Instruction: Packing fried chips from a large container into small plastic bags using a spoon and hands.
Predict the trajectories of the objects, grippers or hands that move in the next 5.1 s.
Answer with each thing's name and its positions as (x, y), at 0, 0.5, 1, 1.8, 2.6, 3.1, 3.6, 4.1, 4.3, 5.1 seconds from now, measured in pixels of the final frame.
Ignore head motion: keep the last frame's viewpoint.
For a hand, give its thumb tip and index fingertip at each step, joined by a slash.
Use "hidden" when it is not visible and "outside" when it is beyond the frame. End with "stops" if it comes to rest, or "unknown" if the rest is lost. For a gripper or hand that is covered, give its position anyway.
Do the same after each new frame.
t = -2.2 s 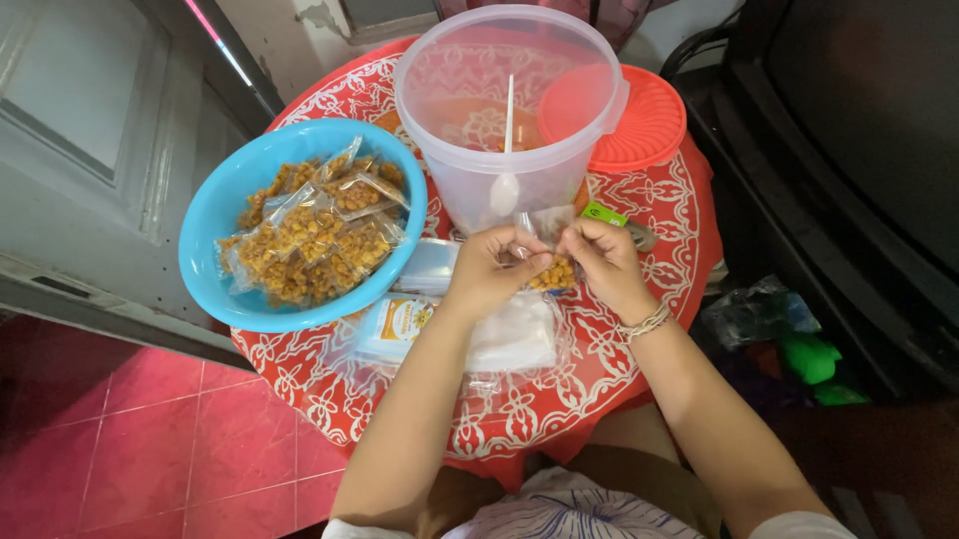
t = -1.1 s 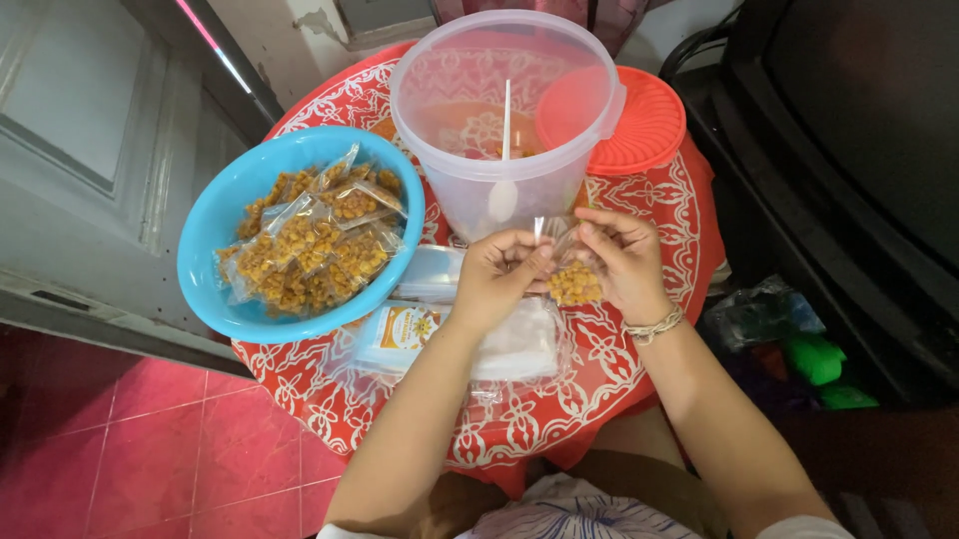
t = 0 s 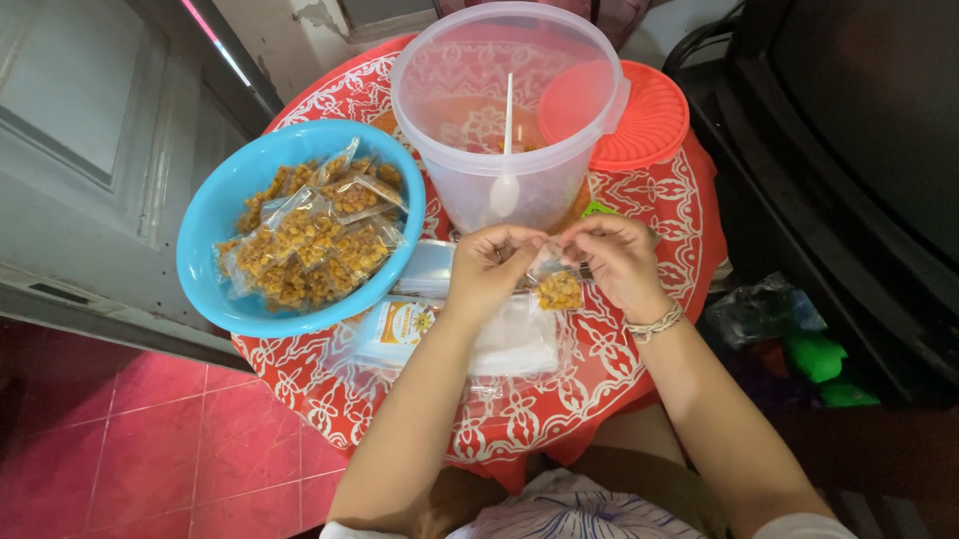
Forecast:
small clear plastic bag of chips: (557, 280) (551, 276) (547, 274) (546, 279) (546, 275) (533, 247) (535, 238) (543, 241) stops
left hand: (541, 241)/(545, 229) (528, 246)/(531, 228) (531, 240)/(540, 231) (541, 248)/(540, 231) (554, 254)/(553, 248) (574, 283)/(564, 226) (556, 245)/(554, 228) (549, 247)/(542, 234) (550, 238)/(545, 226) (572, 272)/(552, 221)
right hand: (572, 238)/(564, 230) (560, 240)/(561, 225) (560, 243)/(561, 235) (550, 248)/(547, 239) (554, 252)/(555, 252) (575, 220)/(567, 231) (579, 226)/(570, 234) (581, 233)/(572, 241) stops

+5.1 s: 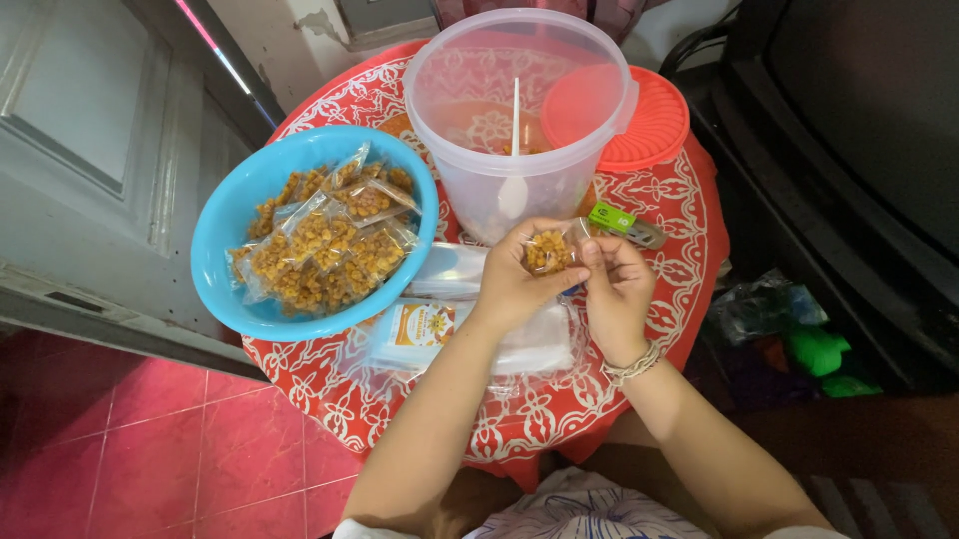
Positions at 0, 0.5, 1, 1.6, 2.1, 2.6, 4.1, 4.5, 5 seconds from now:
blue and silver stapler: (578, 277) (578, 277) (578, 277) (594, 251) (584, 265) (576, 273) (617, 242) (622, 237) (589, 250)
left hand: (586, 272)/(565, 223) (584, 278)/(567, 230) (564, 272)/(546, 229) (570, 282)/(555, 235) (557, 269)/(544, 232) (559, 271)/(544, 237) (555, 248)/(555, 239) (569, 268)/(556, 246) (566, 267)/(554, 251)
right hand: (590, 237)/(582, 243) (585, 244)/(579, 242) (585, 262)/(576, 239) (605, 244)/(596, 219) (593, 226)/(575, 259) (586, 233)/(576, 262) (624, 255)/(577, 220) (567, 236)/(576, 229) (620, 220)/(569, 233)

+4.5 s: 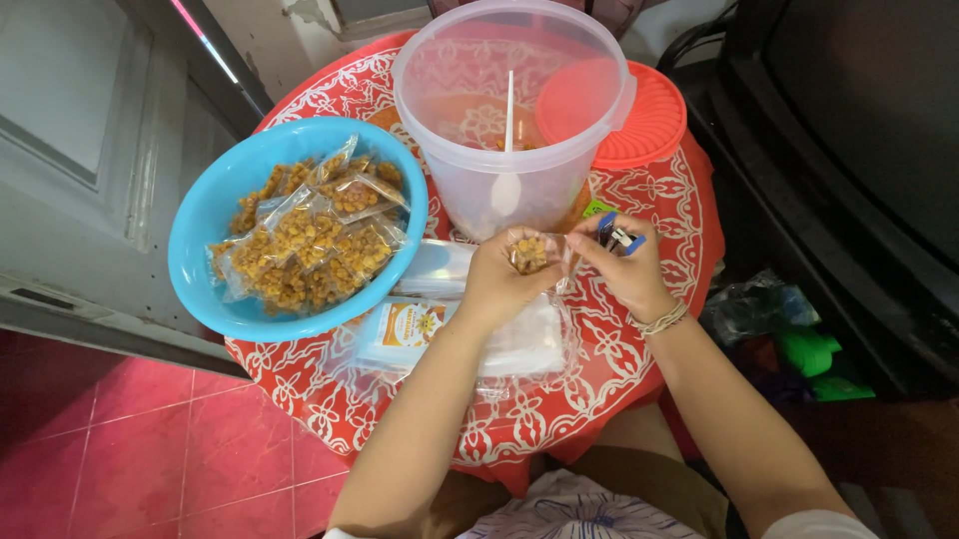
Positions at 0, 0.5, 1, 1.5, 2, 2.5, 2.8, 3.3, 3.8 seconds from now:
small clear plastic bag of chips: (533, 253) (534, 256) (538, 261) (542, 263) (546, 268) (535, 232) (544, 235) (554, 244) (554, 246)
blue and silver stapler: (617, 237) (585, 250) (578, 262) (572, 263) (578, 267) (571, 266) (572, 268) stops
left hand: (563, 267)/(550, 245) (560, 267)/(547, 250) (561, 270)/(553, 251) (561, 270)/(550, 251) (572, 277)/(557, 256) (535, 225)/(535, 233) (538, 230)/(542, 243) (547, 243)/(540, 250) (562, 251)/(551, 240)
right hand: (561, 235)/(570, 228) (616, 219)/(563, 232) (601, 223)/(579, 251) (594, 228)/(576, 256) (611, 223)/(589, 256) (577, 227)/(585, 245) (578, 235)/(584, 247) (579, 233)/(583, 263) (589, 234)/(583, 265)

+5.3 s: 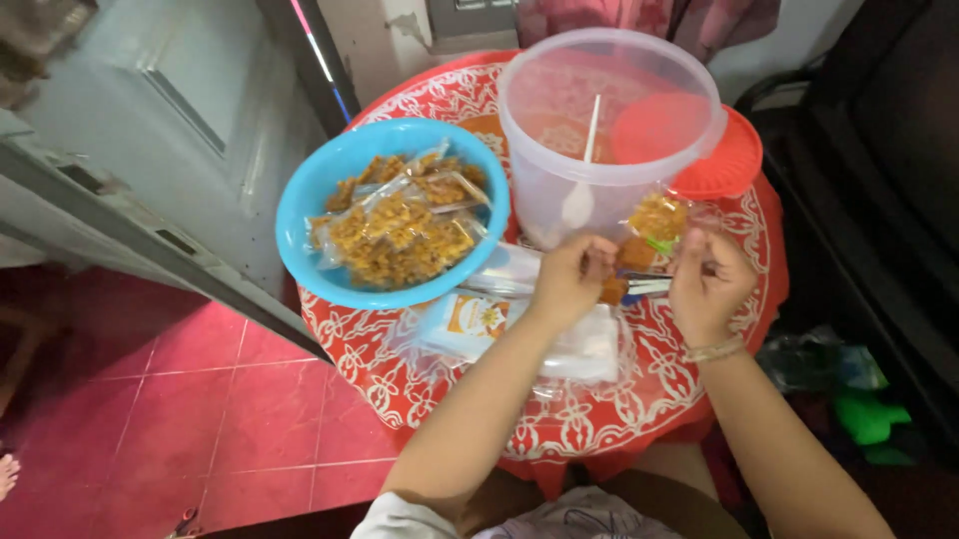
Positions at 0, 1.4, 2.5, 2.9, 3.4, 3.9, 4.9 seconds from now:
small clear plastic bag: hidden hidden (584, 266) (580, 264) (584, 262) (602, 260) (603, 269)
left hand: (598, 250)/(612, 251) (545, 270)/(535, 274) (591, 240)/(584, 238) (579, 229)/(574, 219) (586, 231)/(586, 227) (601, 241)/(593, 224) (620, 257)/(619, 242)
right hand: (691, 232)/(671, 250) (565, 286)/(563, 281) (600, 245)/(609, 255) (592, 253)/(605, 255) (602, 254)/(620, 249) (629, 230)/(620, 229) (613, 245)/(619, 244)

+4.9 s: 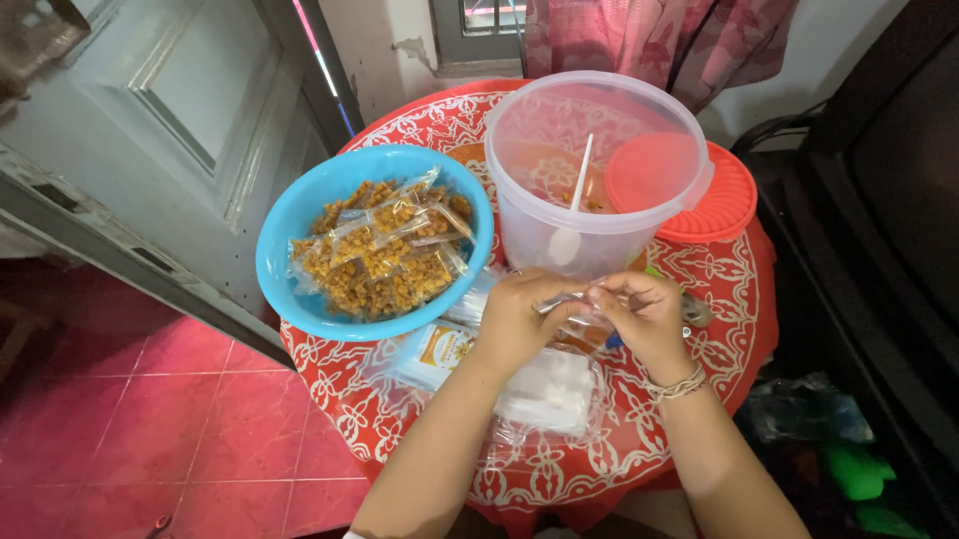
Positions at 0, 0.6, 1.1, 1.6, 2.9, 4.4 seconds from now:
small clear plastic bag: (577, 314) (581, 302) (579, 293) (587, 310) (565, 306) (546, 298)
white plastic spoon: (574, 207) (574, 207) (575, 229) (564, 197) (675, 183) (598, 208)
left hand: (593, 304)/(592, 290) (582, 298)/(581, 294) (602, 325)/(602, 324) (607, 336)/(607, 331) (567, 293)/(562, 286) (537, 267)/(532, 267)
right hand: (589, 290)/(596, 288) (635, 228)/(643, 240) (570, 203)/(571, 202) (576, 178)/(580, 181) (716, 169)/(700, 165) (630, 171)/(630, 174)

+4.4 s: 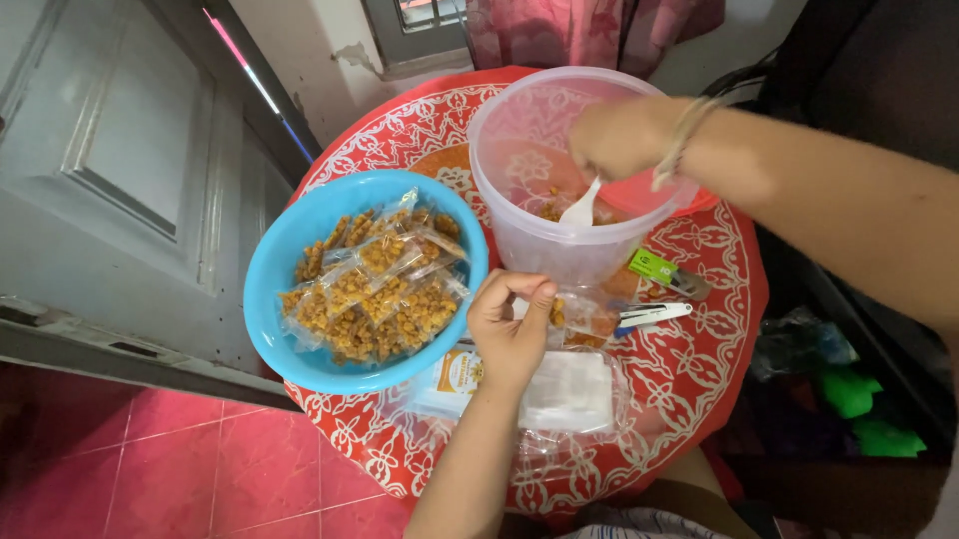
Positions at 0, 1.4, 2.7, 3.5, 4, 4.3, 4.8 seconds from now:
white plastic spoon: (587, 199) (658, 167) (600, 262) (601, 225) (601, 212) (615, 186) (653, 233)
left hand: (551, 283)/(545, 284) (568, 289)/(563, 290) (577, 293)/(564, 286) (508, 279)/(520, 288) (514, 283)/(529, 288) (538, 294)/(539, 288) (557, 301)/(551, 294)
right hand: (614, 159)/(616, 162) (712, 139)/(700, 134) (632, 218)/(648, 243) (605, 214)/(599, 215) (617, 194)/(608, 194) (651, 155)/(645, 154) (699, 198)/(683, 204)

